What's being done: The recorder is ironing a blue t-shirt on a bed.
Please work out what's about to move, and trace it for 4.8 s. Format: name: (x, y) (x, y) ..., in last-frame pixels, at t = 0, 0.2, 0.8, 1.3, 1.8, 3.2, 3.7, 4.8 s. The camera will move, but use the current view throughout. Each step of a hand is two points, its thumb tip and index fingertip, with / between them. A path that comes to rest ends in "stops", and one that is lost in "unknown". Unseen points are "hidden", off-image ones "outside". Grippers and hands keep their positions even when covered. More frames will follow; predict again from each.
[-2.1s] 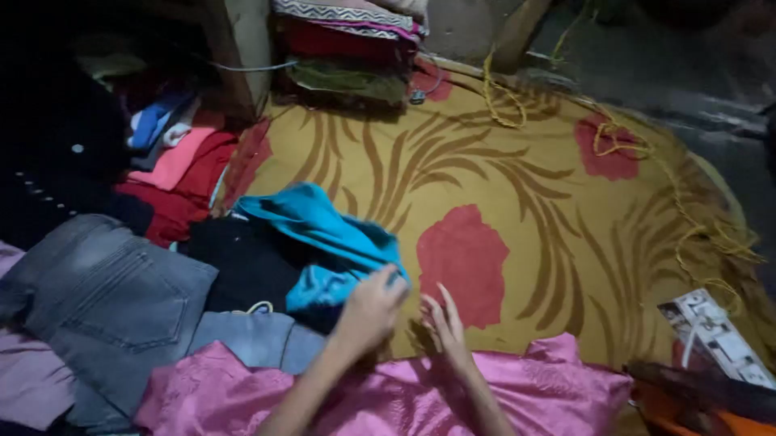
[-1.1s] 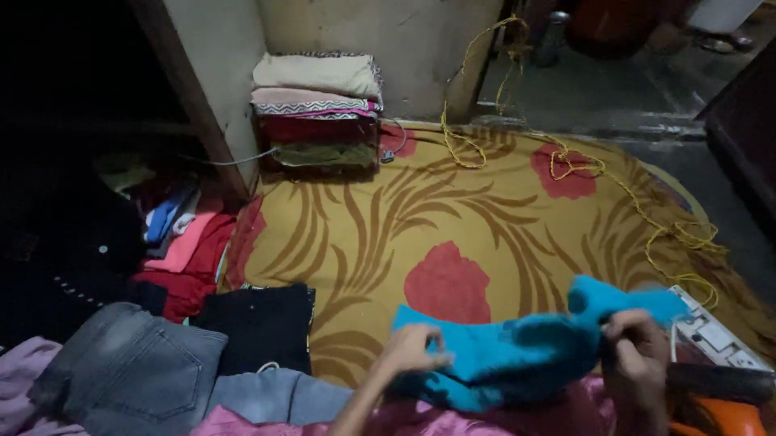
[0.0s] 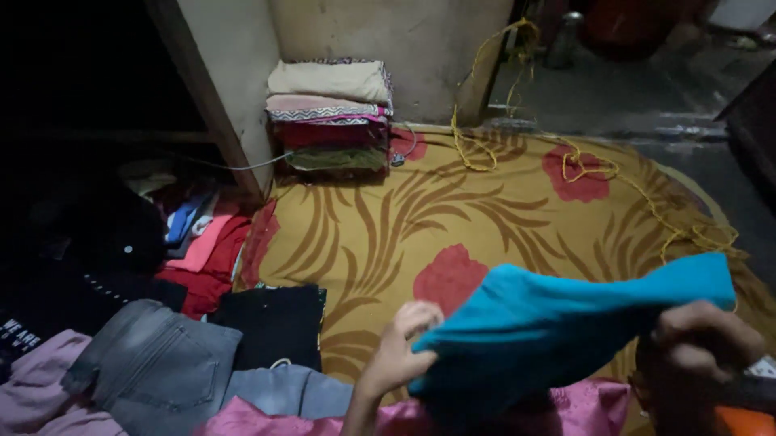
blue printed t-shirt: (552, 327) (550, 309) (573, 278) (524, 343) (512, 296) (397, 200) (411, 281) (408, 295)
left hand: (437, 351)/(430, 339) (429, 316)/(428, 304) (374, 303)/(378, 315) (472, 371)/(459, 316) (396, 368)/(406, 344) (282, 147)/(283, 132) (352, 351)/(361, 341) (320, 351)/(310, 339)
right hand: (649, 313)/(644, 334) (688, 314)/(670, 320) (696, 277)/(668, 245) (639, 311)/(598, 293) (632, 237)/(635, 199) (556, 143)/(585, 104) (534, 312)/(527, 301) (550, 324)/(547, 310)

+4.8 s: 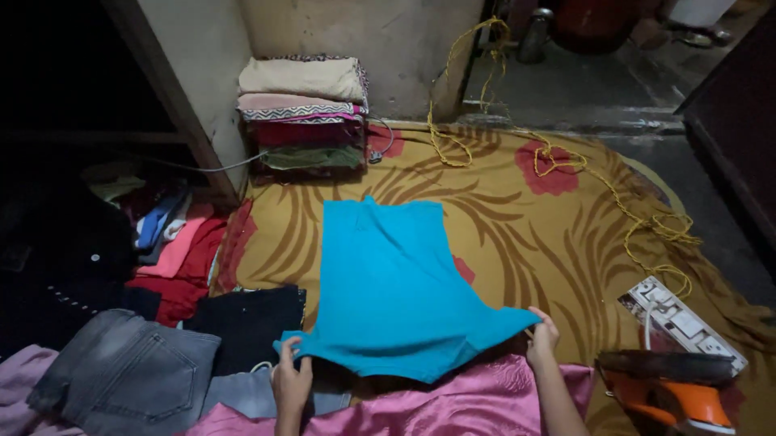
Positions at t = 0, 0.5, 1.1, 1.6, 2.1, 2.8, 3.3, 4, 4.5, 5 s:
blue printed t-shirt: (394, 293) (396, 296) (393, 299) (391, 297) (394, 306) (389, 320) (404, 342) (382, 292) (373, 321) (395, 317)
left hand: (305, 352)/(294, 340) (302, 377)/(304, 366) (292, 358)/(280, 359) (279, 358)/(267, 358) (275, 359)/(262, 357) (186, 347)/(181, 330) (159, 213)/(122, 185) (343, 353)/(313, 331) (306, 397)/(308, 387) (341, 390)/(327, 379)
right hand: (535, 319)/(532, 306) (548, 311)/(535, 317) (516, 339)/(521, 331) (531, 329)/(529, 326) (552, 329)/(551, 328) (637, 329)/(614, 331) (746, 212)/(736, 233) (460, 339)/(481, 308) (492, 348)/(493, 335) (510, 365)/(509, 342)

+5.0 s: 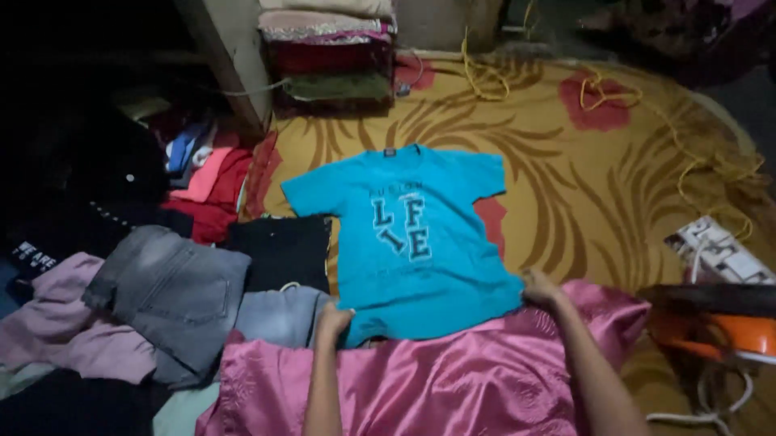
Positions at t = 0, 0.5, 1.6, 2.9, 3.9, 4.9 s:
blue printed t-shirt: (406, 245) (397, 256) (396, 254) (392, 239) stops
left hand: (354, 310)/(340, 302) (330, 334)/(311, 329) (361, 368)/(333, 304) (376, 328)/(358, 291) (398, 342)/(384, 295) (621, 324)/(598, 271)
right hand: (518, 293)/(519, 272) (511, 307)/(521, 280) (485, 311)/(501, 292) (447, 310)/(454, 278) (576, 287)/(581, 270) (586, 372)/(585, 360)

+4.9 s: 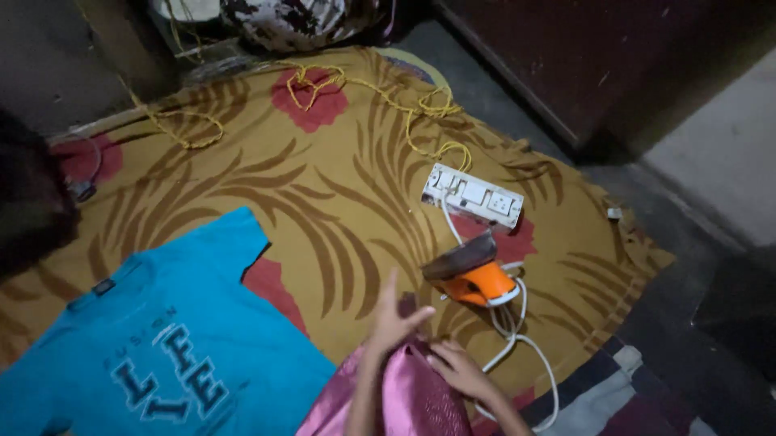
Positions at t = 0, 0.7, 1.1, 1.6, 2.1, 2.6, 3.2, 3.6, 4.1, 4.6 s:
orange electric iron: (473, 274) (473, 274) (473, 274) (473, 274) (473, 274) (473, 274) (473, 274) (470, 275) (462, 268) (461, 245)
left hand: (426, 314)/(388, 272) (424, 334)/(377, 288) (422, 332)/(377, 287) (420, 230)/(412, 216) (408, 261)/(398, 240) (404, 263)/(393, 245) (371, 314)/(373, 313) (365, 312)/(372, 311) (370, 316)/(370, 311) (377, 314)/(356, 299)
right hand: (434, 359)/(430, 345) (491, 200)/(487, 178) (485, 195)/(477, 178) (475, 227)/(478, 184) (477, 225)/(477, 185) (479, 227)/(471, 192) (531, 271)/(515, 268) (507, 285)/(506, 272) (504, 274)/(495, 255) (472, 256)/(464, 242)

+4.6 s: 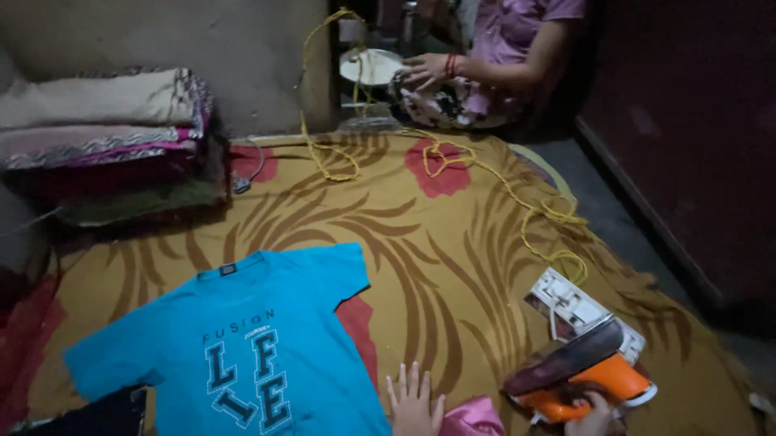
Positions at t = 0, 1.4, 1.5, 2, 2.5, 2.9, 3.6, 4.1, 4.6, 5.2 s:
blue printed t-shirt: (249, 369) (249, 369) (249, 369) (249, 369) (249, 369) (274, 374) (271, 364) (286, 332) (276, 367) (276, 367)
orange electric iron: (580, 373) (483, 212) (481, 213) (455, 219) stops
left hand: (443, 399)/(427, 372) (440, 408)/(418, 377) (440, 408)/(418, 377) (446, 400)/(424, 373) (289, 410)/(289, 411) outside outside outside outside (117, 343)/(92, 335)
right hand: (569, 382)/(561, 363) (504, 219)/(488, 213) (509, 224)/(493, 219) (477, 257)/(485, 251) (368, 422)/(371, 398) (381, 397)/(394, 398) (394, 401)/(412, 405) outside (385, 424)/(402, 402) (363, 262)/(381, 256)

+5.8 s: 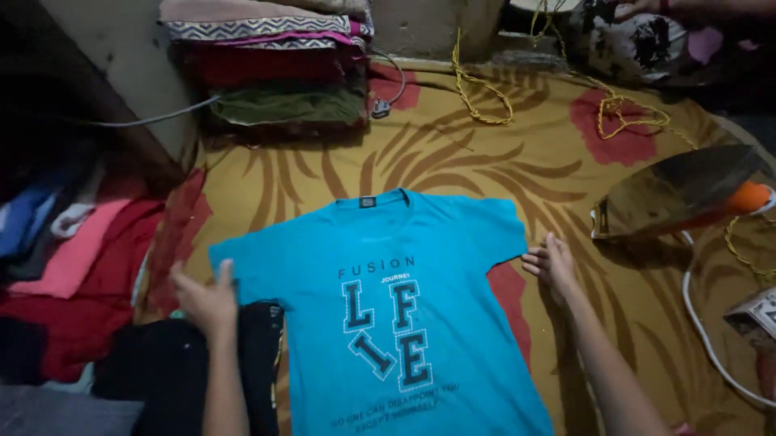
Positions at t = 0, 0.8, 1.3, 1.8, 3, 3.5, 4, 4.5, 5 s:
left hand: (235, 270)/(195, 270) (388, 344)/(360, 307) (368, 342)/(351, 310) (363, 345)/(348, 309) (368, 346)/(354, 309) (371, 344)/(354, 309) (371, 344)/(355, 309) (374, 345)/(357, 311) (373, 313)/(349, 288)
right hand: (544, 244)/(540, 247) (419, 288)/(426, 261) (465, 248)/(480, 232) (446, 252)/(453, 227) (478, 235)/(480, 226) (511, 207)/(521, 212) (466, 237)/(472, 215) (396, 282)/(399, 250) (372, 299)/(376, 268)

